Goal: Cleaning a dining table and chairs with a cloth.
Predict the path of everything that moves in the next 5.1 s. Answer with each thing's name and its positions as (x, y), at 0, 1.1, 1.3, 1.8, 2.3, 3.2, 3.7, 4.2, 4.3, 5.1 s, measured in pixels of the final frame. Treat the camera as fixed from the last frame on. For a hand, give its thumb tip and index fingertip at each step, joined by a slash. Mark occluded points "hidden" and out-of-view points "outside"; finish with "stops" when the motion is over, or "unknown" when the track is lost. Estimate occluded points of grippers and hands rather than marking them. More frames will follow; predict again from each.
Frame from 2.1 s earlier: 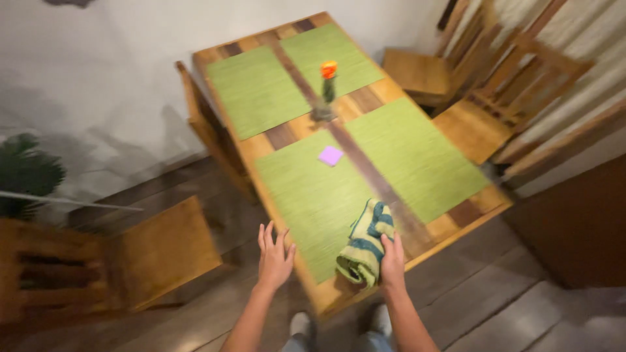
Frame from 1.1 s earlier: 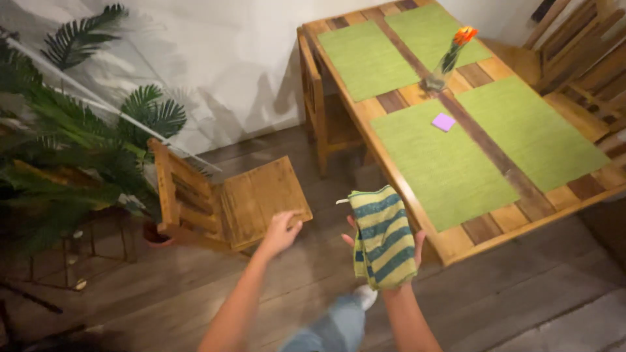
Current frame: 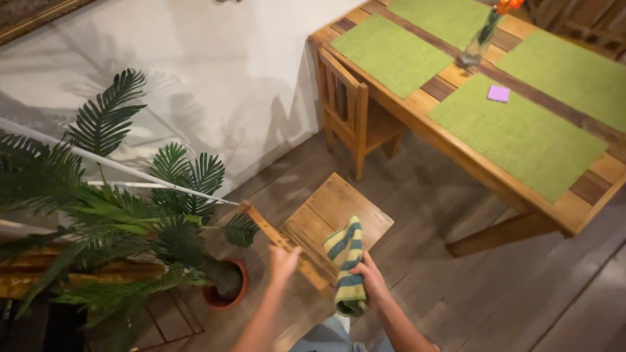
green and blue striped cloth: (348, 266) (400, 258) (400, 254) (400, 250) (444, 200) (421, 169) (372, 165) (324, 177) (326, 184) (339, 227)
wooden chair with slatted back: (313, 240) (377, 222) (383, 220) (392, 218) (393, 224) (390, 222) (357, 215) (344, 215) (348, 219) (350, 252)
left hand: (299, 249)/(281, 244) (405, 229)/(382, 206) (410, 224)/(391, 203) (407, 210)/(407, 200) (421, 231)/(415, 206) (409, 221)/(396, 186) (358, 210)/(364, 188) (307, 222)/(312, 192) (308, 227)/(315, 194) (332, 260)/(333, 244)
right hand: (353, 269)/(350, 248) (388, 278)/(405, 274) (387, 266)/(396, 273) (396, 248)/(396, 240) (444, 194)/(447, 200) (433, 152)/(434, 165) (385, 153)/(382, 158) (336, 173)/(334, 172) (339, 180)/(336, 174) (357, 230)/(350, 224)

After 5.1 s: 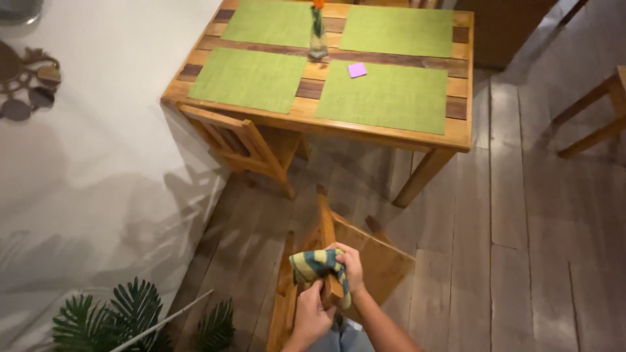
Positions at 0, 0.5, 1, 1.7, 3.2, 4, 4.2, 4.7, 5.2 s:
green and blue striped cloth: (321, 266) (363, 244) (351, 198) (328, 182) (292, 166) (295, 179) (299, 182) (316, 168) (325, 169)
wooden chair with slatted back: (340, 274) (376, 287) (362, 251) (328, 207) (323, 205) (330, 208) (333, 206) (345, 195) (346, 186)
left hand: (337, 301)/(327, 286) (367, 276)/(367, 264) (362, 222)/(360, 203) (306, 181)/(306, 169) (298, 170)/(297, 151) (286, 178)/(287, 161) (298, 174)/(294, 152) (316, 168)/(310, 144) (312, 150)/(313, 144)
right hand: (338, 257)/(327, 255) (386, 244)/(376, 240) (366, 204)/(359, 200) (343, 184)/(340, 185) (291, 167)/(301, 154) (298, 173)/(305, 171) (305, 180)/(309, 176) (324, 168)/(325, 165) (335, 166)/(337, 163)

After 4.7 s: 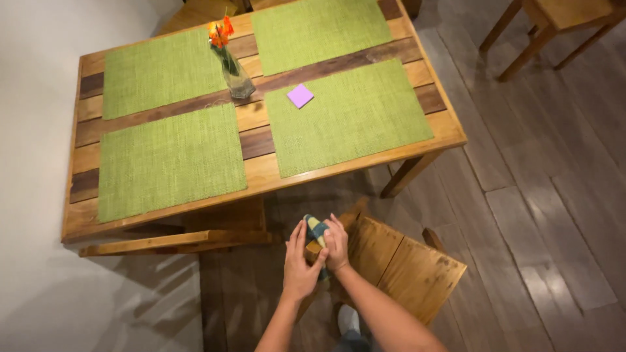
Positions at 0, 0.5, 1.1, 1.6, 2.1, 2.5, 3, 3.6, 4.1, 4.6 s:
green and blue striped cloth: (316, 233) (319, 219) (327, 219) (336, 221) (313, 236) (311, 238) (339, 235) (337, 242) (342, 253) (341, 262)
wooden chair with slatted back: (372, 262) (362, 243) (338, 217) (335, 222) (334, 224) (335, 229) (347, 235) (365, 238) (365, 247) (368, 240)
left hand: (328, 251)/(304, 221) (311, 228)/(308, 217) (296, 226)/(291, 214) (296, 230)/(291, 218) (300, 221)/(294, 211) (297, 227)/(291, 216) (316, 230)/(309, 215) (335, 225)/(328, 209) (339, 227)/(332, 210) (343, 215)/(334, 198)
right hand: (327, 231)/(323, 223) (330, 212)/(328, 205) (332, 210)/(331, 204) (335, 227)/(336, 218) (305, 253)/(308, 231) (312, 243)/(309, 231) (349, 240)/(346, 231) (326, 250)/(325, 232) (334, 254)/(333, 247) (323, 264)/(331, 257)

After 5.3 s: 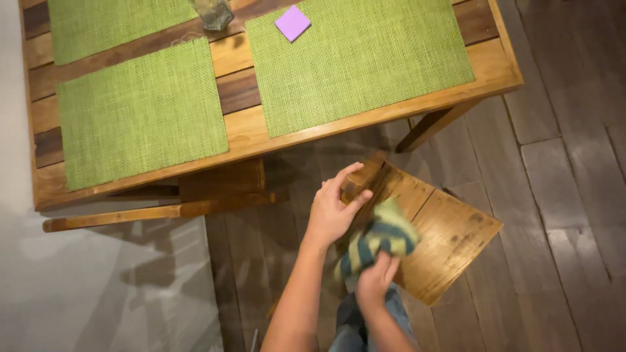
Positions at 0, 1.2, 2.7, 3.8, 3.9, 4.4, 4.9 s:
green and blue striped cloth: (379, 240) (319, 168) (334, 250) (384, 232) (387, 231) (390, 178) (416, 215)
wooden chair with slatted back: (396, 227) (354, 203) (361, 210) (385, 190) (391, 185) (380, 170) (378, 166)
left hand: (370, 192)/(359, 167) (305, 206)/(291, 190) (290, 183)/(277, 168) (348, 175)/(337, 153) (356, 177)/(344, 156) (346, 180)/(335, 161) (347, 184)/(336, 166)
right hand: (378, 260)/(382, 248) (331, 161)/(323, 159) (333, 255)/(334, 247) (374, 250)/(368, 231) (375, 249)/(364, 232) (366, 186)/(369, 170) (401, 234)/(399, 215)

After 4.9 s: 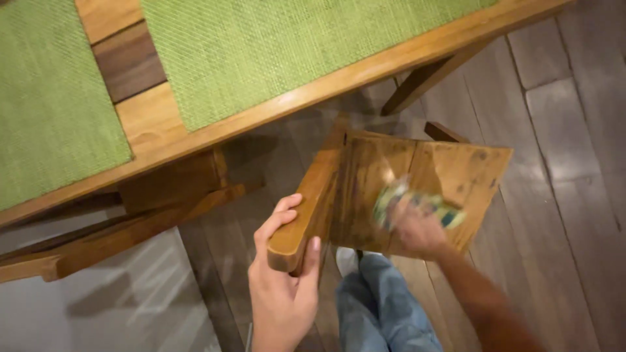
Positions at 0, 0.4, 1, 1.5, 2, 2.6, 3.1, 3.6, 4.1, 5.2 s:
green and blue striped cloth: (415, 207) (415, 155) (507, 161) (468, 248) (381, 242) (446, 291) (338, 303) outside (345, 333) outside
wooden chair with slatted back: (364, 205) (364, 200) (373, 200) (376, 203) (394, 242) (406, 332) outside outside (358, 316) outside
left hand: (315, 241)/(292, 214) (312, 251)/(289, 229) (314, 261)/(287, 237) (314, 258)/(290, 235) (324, 270)/(301, 241) (320, 290)/(295, 257) (304, 308)/(277, 283) outside outside outside
right hand: (398, 232)/(393, 208) (378, 150)/(388, 134) (470, 148)/(485, 138) (455, 230)/(480, 239) (403, 219)/(412, 240) (453, 284)/(464, 271) (347, 318)/(341, 282) outside (348, 349)/(359, 326) outside

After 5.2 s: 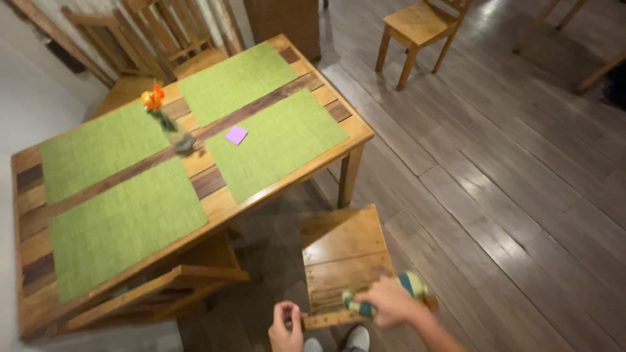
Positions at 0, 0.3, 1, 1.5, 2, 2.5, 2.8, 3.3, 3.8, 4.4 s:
green and blue striped cloth: (385, 294) (376, 232) (345, 197) (318, 210) (305, 165) (304, 147) (311, 148) (311, 129) (290, 144) (320, 128)
wooden chair with slatted back: (350, 284) (350, 252) (334, 231) (311, 230) (299, 217) (307, 206) (312, 205) (315, 191) (311, 192) (299, 203)
left hand: (295, 307)/(294, 306) (289, 261)/(283, 256) (284, 228)/(285, 235) (261, 233)/(261, 239) (248, 193)/(250, 199) (254, 191)/(256, 197) (259, 193)/(265, 198) (255, 177)/(246, 184) (249, 169)/(237, 170) (185, 241)/(182, 239)
right hand: (380, 315)/(363, 306) (360, 256)/(355, 249) (332, 232)/(321, 205) (307, 239)/(304, 224) (290, 200)/(295, 179) (288, 177)/(298, 156) (297, 176)/(305, 158) (305, 143)/(307, 131) (278, 175)/(260, 152) (313, 159)/(302, 134)

